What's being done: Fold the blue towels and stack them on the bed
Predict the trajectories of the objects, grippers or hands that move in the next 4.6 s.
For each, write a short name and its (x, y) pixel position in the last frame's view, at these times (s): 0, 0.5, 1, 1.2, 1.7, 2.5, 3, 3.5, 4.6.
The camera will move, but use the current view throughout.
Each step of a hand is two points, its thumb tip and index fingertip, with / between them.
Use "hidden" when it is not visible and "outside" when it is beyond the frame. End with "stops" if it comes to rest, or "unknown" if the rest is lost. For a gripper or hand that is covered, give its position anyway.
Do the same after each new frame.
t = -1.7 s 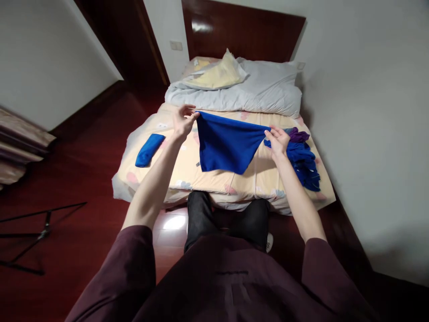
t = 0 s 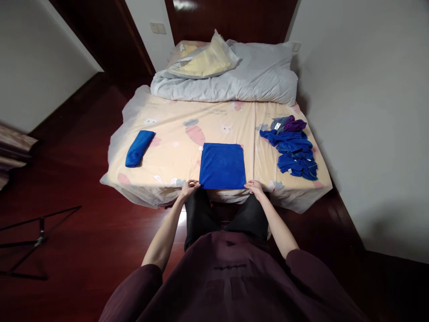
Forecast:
left hand: (202, 185)/(197, 183) (204, 161)/(201, 160) (207, 150)/(207, 147) (204, 149)/(204, 145) (206, 147)/(206, 143) (213, 152)/(209, 146) (206, 182)/(204, 173) (201, 183)/(200, 179) (197, 189)/(200, 185)
right hand: (242, 185)/(248, 183) (241, 163)/(243, 161) (237, 150)/(238, 148) (238, 147)/(238, 145) (236, 148)/(238, 144) (233, 150)/(236, 144) (240, 180)/(240, 173) (245, 182)/(244, 178) (243, 190)/(239, 184)

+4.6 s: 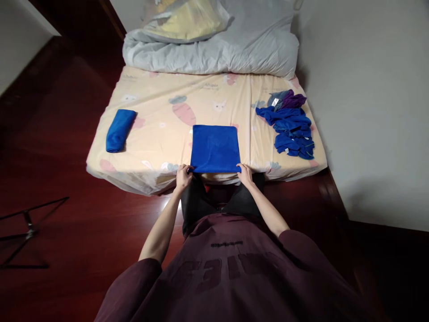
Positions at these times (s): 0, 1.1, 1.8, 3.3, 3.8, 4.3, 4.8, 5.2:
left hand: (191, 173)/(194, 169) (195, 157)/(194, 159) (193, 157)/(192, 158) (194, 164)/(195, 156) (197, 168)/(200, 158) (198, 162)/(201, 159) (196, 158)/(194, 156) (194, 160)/(192, 161)
right hand: (239, 172)/(235, 166) (238, 157)/(240, 159) (238, 156)/(239, 159) (239, 157)/(240, 155) (233, 165)/(228, 159) (235, 159)/(229, 156) (237, 155)/(236, 152) (236, 158)/(238, 159)

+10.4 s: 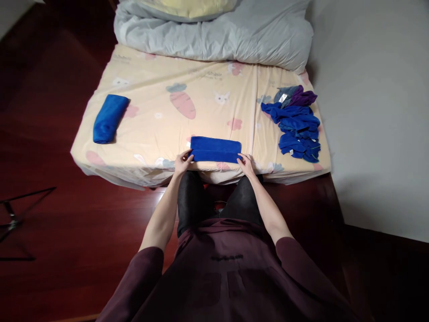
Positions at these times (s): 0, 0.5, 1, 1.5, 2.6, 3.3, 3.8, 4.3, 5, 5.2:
blue towel: (216, 150) (215, 149) (215, 151) (214, 156) (213, 157) (214, 154) (215, 149) (179, 124) (132, 117) (133, 118)
left hand: (193, 156)/(192, 150) (193, 157)/(193, 154) (191, 153)/(188, 153) (188, 149)/(187, 155) (185, 153)/(183, 155) (199, 148)/(200, 151) (190, 138)/(190, 141) (148, 111)/(147, 101) (132, 140)/(126, 133) (133, 140)/(128, 132)
right hand: (238, 159)/(237, 154) (239, 162)/(237, 153) (239, 156)/(240, 159) (239, 156)/(242, 162) (236, 156)/(240, 157) (237, 157)/(239, 158) (232, 159)/(230, 147) (168, 143)/(173, 131) (82, 116)/(96, 106) (84, 113)/(97, 102)

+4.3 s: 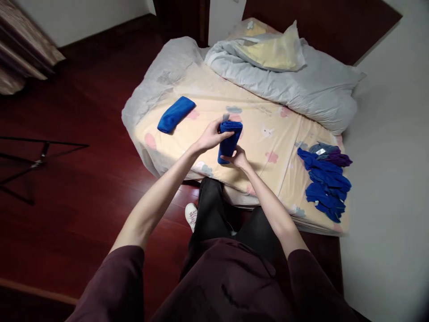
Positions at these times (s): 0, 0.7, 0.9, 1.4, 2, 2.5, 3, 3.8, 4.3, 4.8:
blue towel: (229, 141) (194, 121) (194, 121) (192, 122) (191, 121) (194, 122) stops
blue towel: hidden hidden hidden hidden hidden hidden hidden (324, 196) (328, 198) (333, 195)
left hand: (234, 134)/(233, 125) (191, 141)/(189, 134) (190, 141)/(189, 133) (190, 145)/(188, 138) (191, 146)/(188, 135) (209, 195)/(211, 184) (224, 209)/(225, 208) stops
right hand: (222, 157)/(228, 148) (179, 116)/(187, 110) (180, 113)/(189, 107) (179, 114)/(188, 104) (178, 114)/(187, 98) (215, 174)/(225, 164) (267, 211)/(265, 209) (324, 191)/(328, 185) (323, 189)/(329, 182) (305, 193)/(305, 186)

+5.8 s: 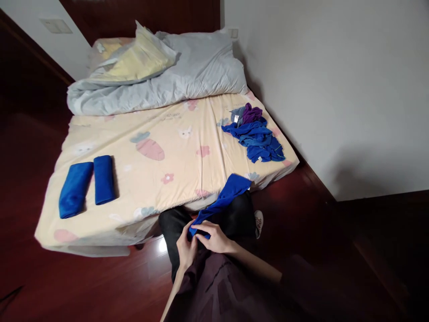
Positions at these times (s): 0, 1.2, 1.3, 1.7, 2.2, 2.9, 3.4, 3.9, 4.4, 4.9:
blue towel: (223, 199) (98, 310) (94, 302) (136, 241) (161, 226) (166, 157) (178, 175) (179, 176) (185, 176) (182, 174)
right hand: (198, 234)/(190, 230) (209, 236)/(206, 239) (209, 229)/(206, 232) (242, 176)/(240, 175) (261, 176)/(263, 174) (242, 132)/(241, 130) (237, 167)/(237, 167) (242, 171)/(240, 167) (237, 168)/(239, 165) (238, 169)/(239, 167)

